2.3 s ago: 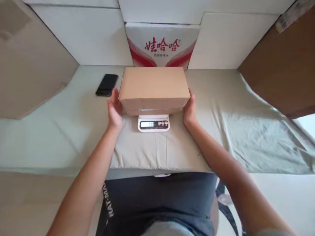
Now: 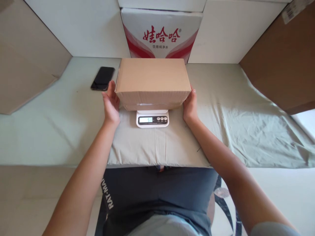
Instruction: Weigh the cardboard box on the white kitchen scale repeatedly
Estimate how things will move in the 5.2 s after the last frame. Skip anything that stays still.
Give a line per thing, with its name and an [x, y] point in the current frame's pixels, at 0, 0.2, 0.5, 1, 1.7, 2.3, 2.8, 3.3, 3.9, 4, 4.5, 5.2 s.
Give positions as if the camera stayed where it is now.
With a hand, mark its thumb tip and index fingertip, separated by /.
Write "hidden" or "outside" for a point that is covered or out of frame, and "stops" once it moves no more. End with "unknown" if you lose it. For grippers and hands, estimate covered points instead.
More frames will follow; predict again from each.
small brown cardboard box: [153, 84] [153, 84] [153, 84] [152, 84] [154, 52] [154, 66] [153, 68] [153, 68] [153, 67] [154, 66] [152, 62] [153, 83]
left hand: [93, 89]/[113, 81] [99, 92]/[117, 82] [107, 98]/[124, 85] [109, 100]/[124, 85] [101, 54]/[129, 56] [118, 70]/[134, 69] [121, 71]/[131, 68] [119, 74]/[127, 69] [119, 72]/[132, 70] [118, 71]/[131, 69] [101, 80]/[129, 73] [108, 107]/[128, 93]
right hand: [194, 88]/[186, 81] [195, 89]/[189, 79] [194, 91]/[187, 77] [194, 91]/[180, 78] [193, 57]/[179, 49] [185, 69]/[170, 65] [181, 68]/[169, 66] [185, 70]/[178, 63] [182, 70]/[171, 69] [184, 68]/[173, 66] [193, 74]/[180, 61] [191, 99]/[182, 82]

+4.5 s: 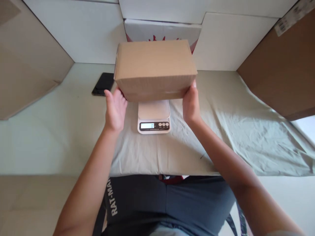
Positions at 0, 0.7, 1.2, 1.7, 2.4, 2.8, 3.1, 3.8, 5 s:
small brown cardboard box: [155, 70] [155, 90] stops
left hand: [104, 87]/[132, 80] [110, 113]/[130, 99] [111, 112]/[130, 99] [110, 112]/[129, 98] [104, 112]/[116, 94] [86, 84]/[113, 82] [99, 89]/[120, 83] [106, 86]/[127, 84] [90, 99]/[115, 82]
right hand: [195, 81]/[182, 70] [193, 106]/[184, 89] [192, 107]/[184, 89] [192, 107]/[184, 90] [198, 103]/[192, 91] [197, 100]/[190, 92] [195, 99]/[188, 92] [197, 99]/[188, 91] [202, 101]/[191, 87]

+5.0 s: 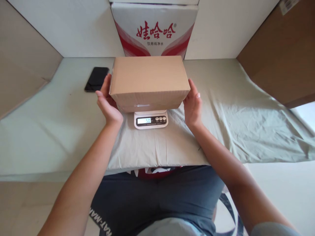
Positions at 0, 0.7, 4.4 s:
small brown cardboard box: [150, 84] [149, 84] [150, 65]
left hand: [81, 96]/[107, 76] [98, 83]/[115, 85] [115, 68]/[133, 69]
right hand: [199, 91]/[187, 78] [194, 94]/[182, 80] [181, 66]/[168, 64]

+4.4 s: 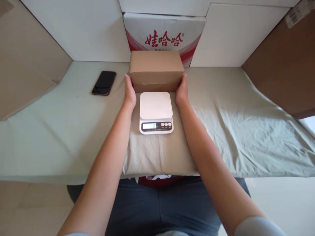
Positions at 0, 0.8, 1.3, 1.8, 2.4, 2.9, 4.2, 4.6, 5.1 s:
small brown cardboard box: [157, 71] [157, 71] [156, 71] [156, 57] [158, 87] [157, 89] stops
left hand: [123, 73]/[139, 74] [120, 71]/[136, 72] [124, 72]/[138, 74] [112, 68]/[133, 69] [118, 115]/[134, 104] [119, 113]/[134, 102] [105, 111]/[112, 92] [101, 99]/[111, 89] [109, 95]/[122, 92]

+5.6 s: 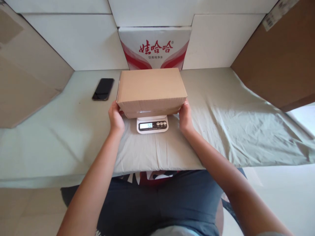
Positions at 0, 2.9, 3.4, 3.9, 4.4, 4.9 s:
small brown cardboard box: [152, 92] [150, 75] [151, 75] [151, 71] [151, 87] [152, 90]
left hand: [115, 101]/[123, 103] [125, 78]/[129, 81] unknown
right hand: [185, 101]/[178, 92] [178, 75]/[169, 71] [175, 75]/[168, 75] [184, 100]/[179, 82] [182, 109]/[178, 92] [181, 111]/[179, 95]

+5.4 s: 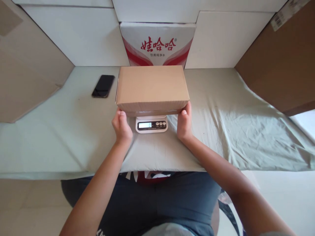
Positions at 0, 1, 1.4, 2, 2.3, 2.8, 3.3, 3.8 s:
left hand: [122, 111]/[129, 114] [121, 110]/[128, 108] [113, 109]/[121, 100] [108, 105]/[121, 100] [109, 104]/[120, 102] [114, 103]/[122, 106] stops

